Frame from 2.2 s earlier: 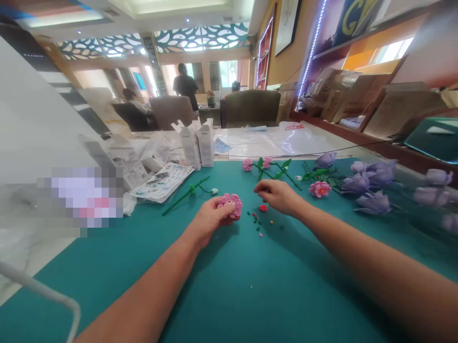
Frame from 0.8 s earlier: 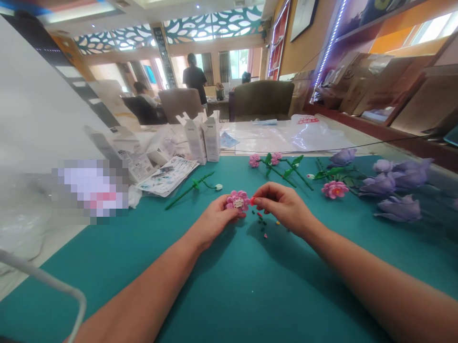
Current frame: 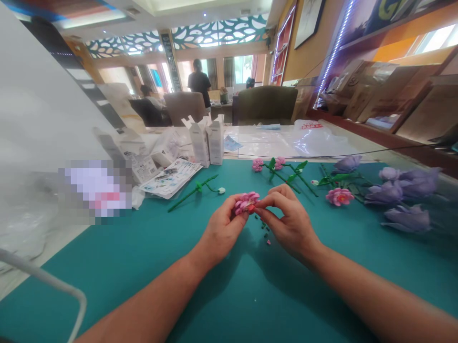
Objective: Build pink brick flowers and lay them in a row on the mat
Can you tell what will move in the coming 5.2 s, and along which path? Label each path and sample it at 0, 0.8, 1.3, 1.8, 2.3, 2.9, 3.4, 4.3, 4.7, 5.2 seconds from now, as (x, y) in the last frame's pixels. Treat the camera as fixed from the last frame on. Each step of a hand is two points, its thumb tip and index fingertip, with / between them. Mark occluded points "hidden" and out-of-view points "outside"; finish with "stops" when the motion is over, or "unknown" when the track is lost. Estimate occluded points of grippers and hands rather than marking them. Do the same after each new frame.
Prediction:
small red flower centre piece: (251, 208) (250, 211) (248, 211) (248, 213) (249, 215) (250, 214) (250, 214) (243, 206) stops
tiny yellow brick stud: (282, 229) (282, 229) (282, 229) (282, 229) (282, 229) (282, 229) (282, 229) (282, 229) (278, 225) (272, 219)
left hand: (250, 210)/(253, 196) (257, 213)/(255, 200) (252, 214)/(252, 202) (250, 216)/(252, 206) (251, 217)/(253, 207) (249, 218)/(252, 205) (250, 218)/(254, 206) (248, 209)/(248, 208) (245, 209)/(246, 211) (248, 210)/(249, 209)
right hand: (257, 208)/(257, 210) (257, 209)/(261, 215) (254, 211)/(252, 198) (254, 215)/(250, 204) (253, 215)/(250, 204) (254, 216)/(250, 204) (254, 215)/(251, 205) (292, 218)/(285, 222) (290, 226)/(282, 229) (272, 222)/(271, 220)

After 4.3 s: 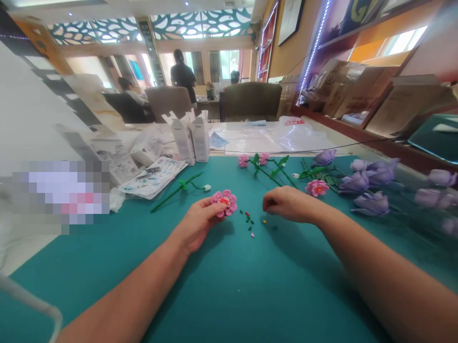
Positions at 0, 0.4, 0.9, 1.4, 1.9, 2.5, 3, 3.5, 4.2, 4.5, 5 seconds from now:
pink brick flower head: (225, 202) (223, 204) (225, 204) (225, 204) (225, 204) (228, 205) (229, 204) (230, 203) (233, 204) (229, 201) (235, 209)
small red flower centre piece: (225, 202) (223, 203) (223, 203) (225, 204) (225, 203) (230, 208) (231, 208) (233, 208) stops
tiny yellow brick stud: (264, 221) (260, 218) (253, 213) (244, 206) (239, 207) (234, 207) hidden hidden (235, 210) (233, 207) (235, 206)
left hand: (230, 205)/(231, 204) (228, 205)/(228, 207) (230, 206)/(232, 205) (230, 205)/(232, 205) (231, 206)/(232, 207) (236, 209)/(237, 209) (238, 210)/(238, 206) (236, 211)/(237, 204) (235, 212)/(237, 203) (233, 208)/(236, 202) (228, 199)/(238, 205)
right hand: (273, 210)/(267, 215) (271, 218)/(265, 222) (254, 216)/(253, 214) (244, 212)/(245, 206) (240, 206)/(242, 204) (237, 209)/(235, 213) (238, 210)/(236, 214) (237, 209)/(241, 211) (238, 208)/(248, 210) (236, 205)/(241, 206) (234, 219)/(226, 198)

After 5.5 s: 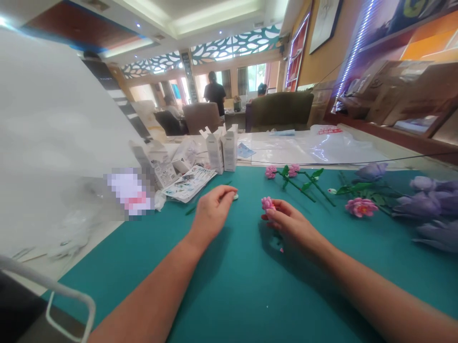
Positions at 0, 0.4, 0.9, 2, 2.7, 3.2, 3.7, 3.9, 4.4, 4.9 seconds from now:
green brick stem with white bud: (192, 208) (222, 191) (228, 188) (249, 234) (254, 234) (257, 233) (260, 233) (261, 233) (261, 234) (228, 269)
left hand: (234, 194)/(238, 193) (225, 182)/(223, 183) (229, 182)/(225, 186) (260, 211)/(247, 222) (258, 212)/(248, 223) (260, 214)/(251, 224) (261, 214)/(252, 224) (261, 214)/(252, 224) (262, 216)/(253, 224) (265, 213)/(256, 224)
right hand: (265, 209)/(263, 205) (274, 202)/(266, 204) (281, 192)/(267, 193) (281, 197)/(263, 191) (281, 197)/(264, 191) (280, 198)/(265, 193) (280, 199)/(264, 193) (281, 198)/(265, 192) stops

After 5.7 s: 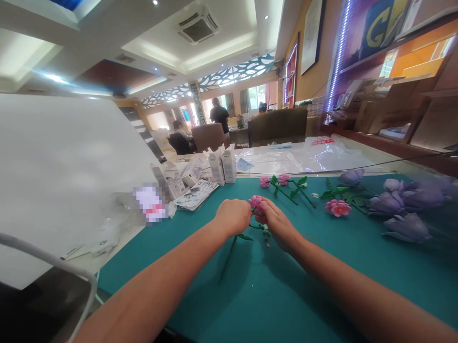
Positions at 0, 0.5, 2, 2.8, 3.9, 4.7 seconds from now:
pink brick flower head: (256, 204) (255, 205) (254, 198) (249, 201) (237, 187) (215, 186)
green brick stem with white bud: (235, 239) (233, 240) (240, 246) (241, 240) (246, 226) (235, 204)
small red flower centre piece: hidden hidden hidden hidden (236, 184) (214, 184)
left hand: (250, 214)/(244, 221) (248, 214)/(244, 221) (248, 211)/(249, 225) (248, 214)/(251, 226) (237, 196)/(244, 197) (229, 193)/(232, 189)
right hand: (259, 200)/(252, 199) (257, 202)/(251, 200) (260, 198)/(250, 191) (253, 208)/(243, 195) (248, 209)/(245, 222) (242, 216)/(242, 223)

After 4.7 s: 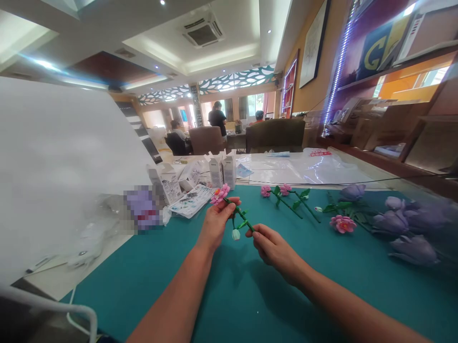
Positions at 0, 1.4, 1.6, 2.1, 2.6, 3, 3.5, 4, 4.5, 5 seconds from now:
pink brick flower head: (220, 194) (231, 193) (229, 191) (231, 187) (232, 186) (235, 182) (233, 184) stops
green brick stem with white bud: (242, 216) (247, 217) (246, 215) (248, 213) (247, 212) (250, 210) (247, 212) (245, 217) stops
small red flower centre piece: (220, 192) (229, 190) (226, 188) (229, 184) (231, 183) (234, 179) (233, 181) stops
left hand: (236, 204)/(238, 199) (242, 213)/(240, 214) (241, 211)/(240, 213) (239, 209)/(240, 209) (236, 211)/(238, 207) (242, 207)/(239, 205) (236, 208)/(236, 208) (239, 211)/(241, 203) (238, 206)/(243, 208) (239, 206)/(246, 211)
right hand: (250, 231)/(248, 238) (253, 232)/(251, 240) (255, 229)/(251, 237) (257, 226)/(252, 234) (256, 225)/(252, 234) (257, 223)/(253, 232) (256, 225)/(253, 235) (253, 229)/(249, 242) (253, 225)/(247, 241) (250, 231)/(246, 243)

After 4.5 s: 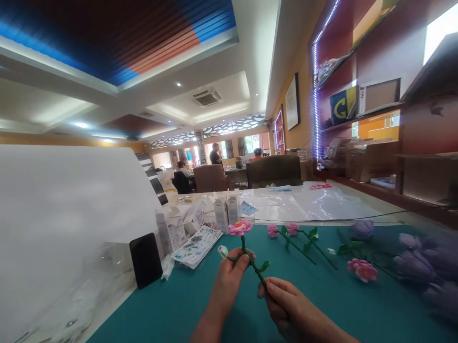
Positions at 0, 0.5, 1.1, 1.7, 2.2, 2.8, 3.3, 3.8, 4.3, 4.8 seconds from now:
pink brick flower head: (240, 228) (239, 229) (235, 235) (248, 221) (270, 217) (277, 223) (269, 223) (267, 224) (265, 224) (261, 228)
green brick stem with white bud: (254, 266) (252, 266) (252, 276) (260, 254) (280, 244) (290, 243) (283, 242) (278, 241) (273, 241) (271, 245)
small red flower centre piece: (239, 225) (238, 226) (233, 233) hidden hidden hidden hidden hidden hidden hidden
left hand: (248, 253)/(253, 254) (249, 253)/(256, 258) (242, 250)/(250, 269) (253, 254)/(251, 246) (269, 257)/(258, 239) (279, 249)/(272, 243) (249, 269)/(248, 269) (249, 273)/(250, 275) (250, 274)/(252, 278) (252, 276)/(253, 280)
right hand: (265, 276)/(260, 296) (263, 283)/(260, 299) (260, 288)/(259, 307) (269, 268)/(265, 279) (286, 262)/(280, 262) (299, 261)/(292, 263) (289, 253)/(285, 249) unknown

